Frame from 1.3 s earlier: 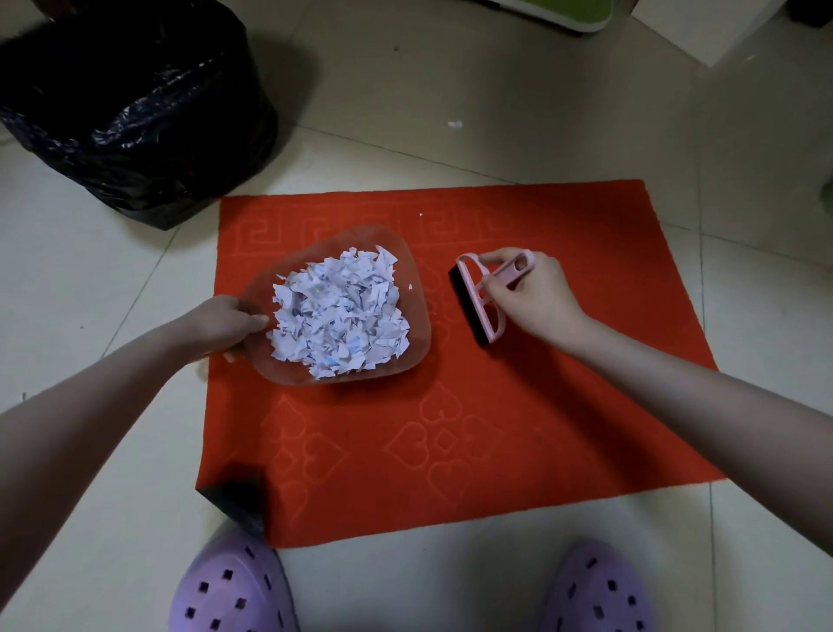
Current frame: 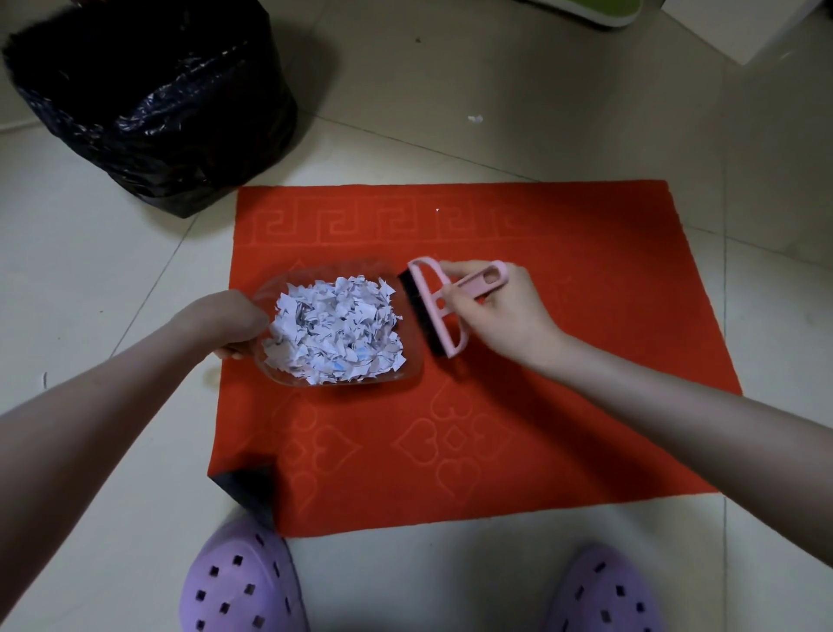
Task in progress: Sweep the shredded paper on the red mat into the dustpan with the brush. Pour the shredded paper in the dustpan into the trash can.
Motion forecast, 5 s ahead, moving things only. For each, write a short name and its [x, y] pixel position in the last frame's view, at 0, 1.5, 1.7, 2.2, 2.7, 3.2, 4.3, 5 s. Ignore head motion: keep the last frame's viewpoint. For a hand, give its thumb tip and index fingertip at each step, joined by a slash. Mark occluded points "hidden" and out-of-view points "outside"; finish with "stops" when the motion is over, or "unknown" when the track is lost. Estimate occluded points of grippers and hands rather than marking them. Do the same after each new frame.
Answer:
translucent brown dustpan: [333, 326] [349, 253] [360, 247] [361, 238] [362, 240] [362, 243] [268, 64] outside
small pink hand brush: [440, 304] [465, 204] [473, 190] [459, 188] [445, 198] [464, 199] [433, 144] outside
pile of shredded white paper: [336, 330] [348, 260] [361, 256] [363, 248] [363, 250] [362, 253] [280, 75] outside
left hand: [251, 328]/[248, 345] [268, 295]/[274, 300] [280, 281]/[287, 288] [289, 262]/[292, 276] [289, 262]/[293, 278] [288, 264]/[292, 282] [196, 138]/[207, 160] outside
right hand: [452, 290]/[430, 270] [466, 198]/[473, 210] [488, 188]/[483, 197] [461, 185]/[453, 177] [441, 188]/[442, 190] [462, 186]/[460, 182] [432, 89]/[437, 117] outside

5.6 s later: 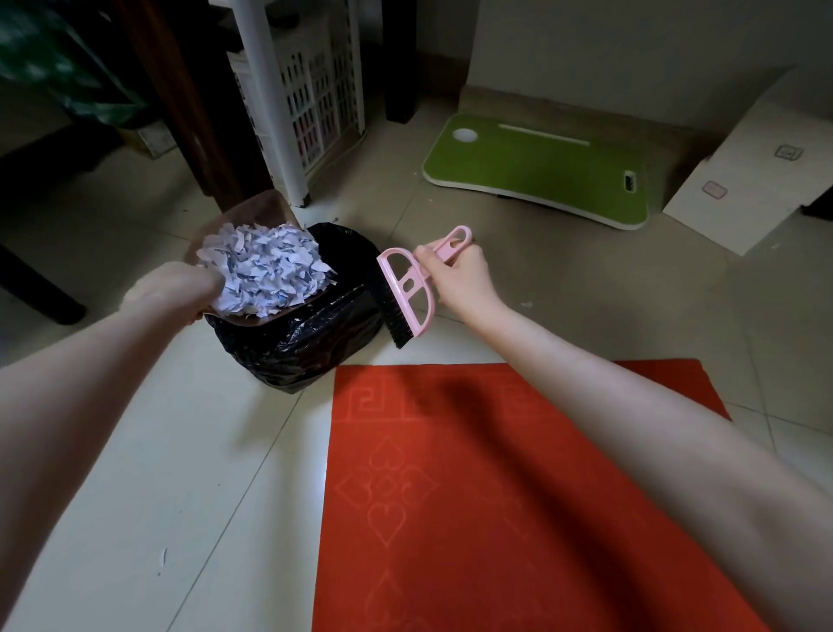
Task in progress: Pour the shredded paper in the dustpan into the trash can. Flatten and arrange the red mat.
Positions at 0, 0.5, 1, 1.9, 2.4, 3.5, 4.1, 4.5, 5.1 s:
translucent brown dustpan: [254, 258] [282, 260] [290, 257] [304, 297] [288, 304] [258, 324] stops
small pink hand brush: [411, 285] [409, 291] [415, 287] [372, 270] [302, 276] [302, 318] stops
pile of shredded white paper: [264, 268] [314, 302] [300, 318] hidden hidden hidden hidden hidden hidden
red patterned mat: [534, 532] [534, 532] [534, 532] [534, 532] [534, 532] [534, 532] [565, 521] [581, 536] [577, 520]
left hand: [207, 271]/[211, 308] [227, 277]/[216, 258] [238, 286]/[242, 303] [285, 316]/[260, 314] [272, 307]/[254, 296] [316, 363]/[314, 354] [389, 395]/[387, 380] [440, 488]/[412, 447] [474, 479]/[428, 401]
right hand: [421, 250]/[415, 260] [420, 256]/[413, 271] [431, 255]/[426, 277] [386, 244]/[381, 254] [303, 286]/[308, 284] [480, 461]/[469, 459] [502, 545]/[483, 458] [551, 558]/[524, 458] [547, 518]/[535, 434]

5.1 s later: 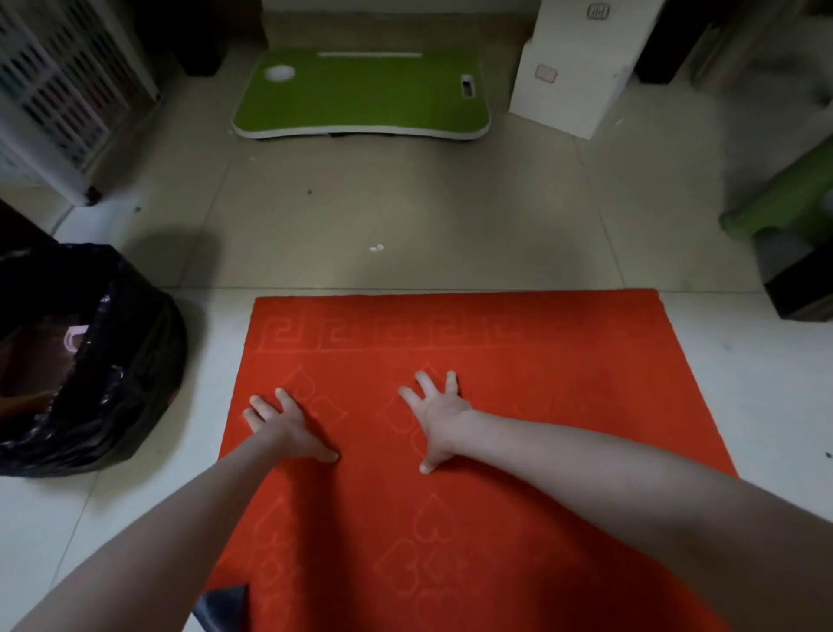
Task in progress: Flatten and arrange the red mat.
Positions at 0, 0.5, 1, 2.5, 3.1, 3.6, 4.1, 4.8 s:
left hand: [338, 457]/[274, 387] [336, 445]/[277, 376] [340, 441]/[282, 372] [245, 528]/[249, 487] [203, 629]/[240, 489] outside/[189, 537] outside outside

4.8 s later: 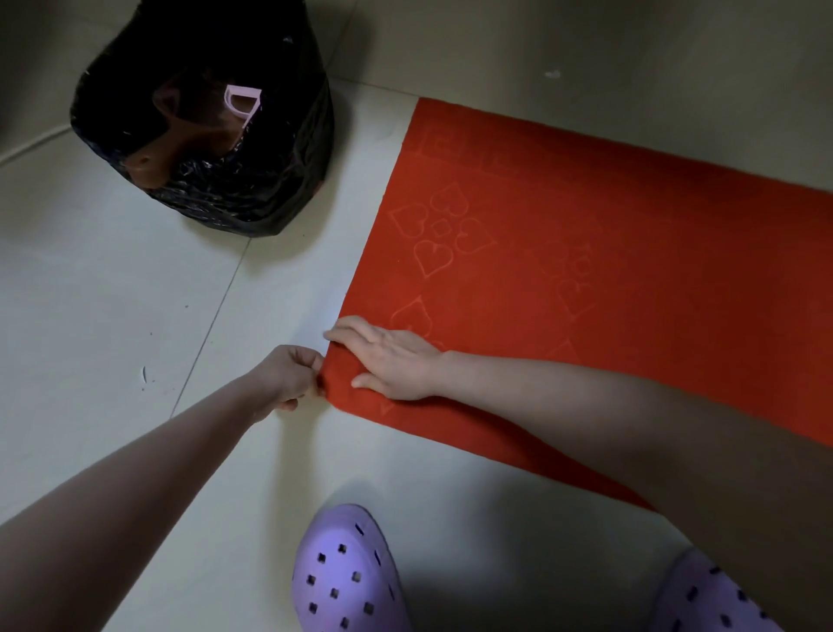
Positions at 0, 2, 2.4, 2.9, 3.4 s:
red patterned mat: [614, 315] [630, 322] [632, 316] [638, 325] [619, 314]
left hand: [301, 399]/[313, 386] [363, 401]/[436, 290] [336, 408]/[420, 308] [373, 367]/[430, 309] [440, 352]/[488, 245]
right hand: [352, 379]/[331, 331] [514, 384]/[468, 350] [523, 379]/[477, 340] [527, 380]/[479, 339] [610, 279]/[602, 236]

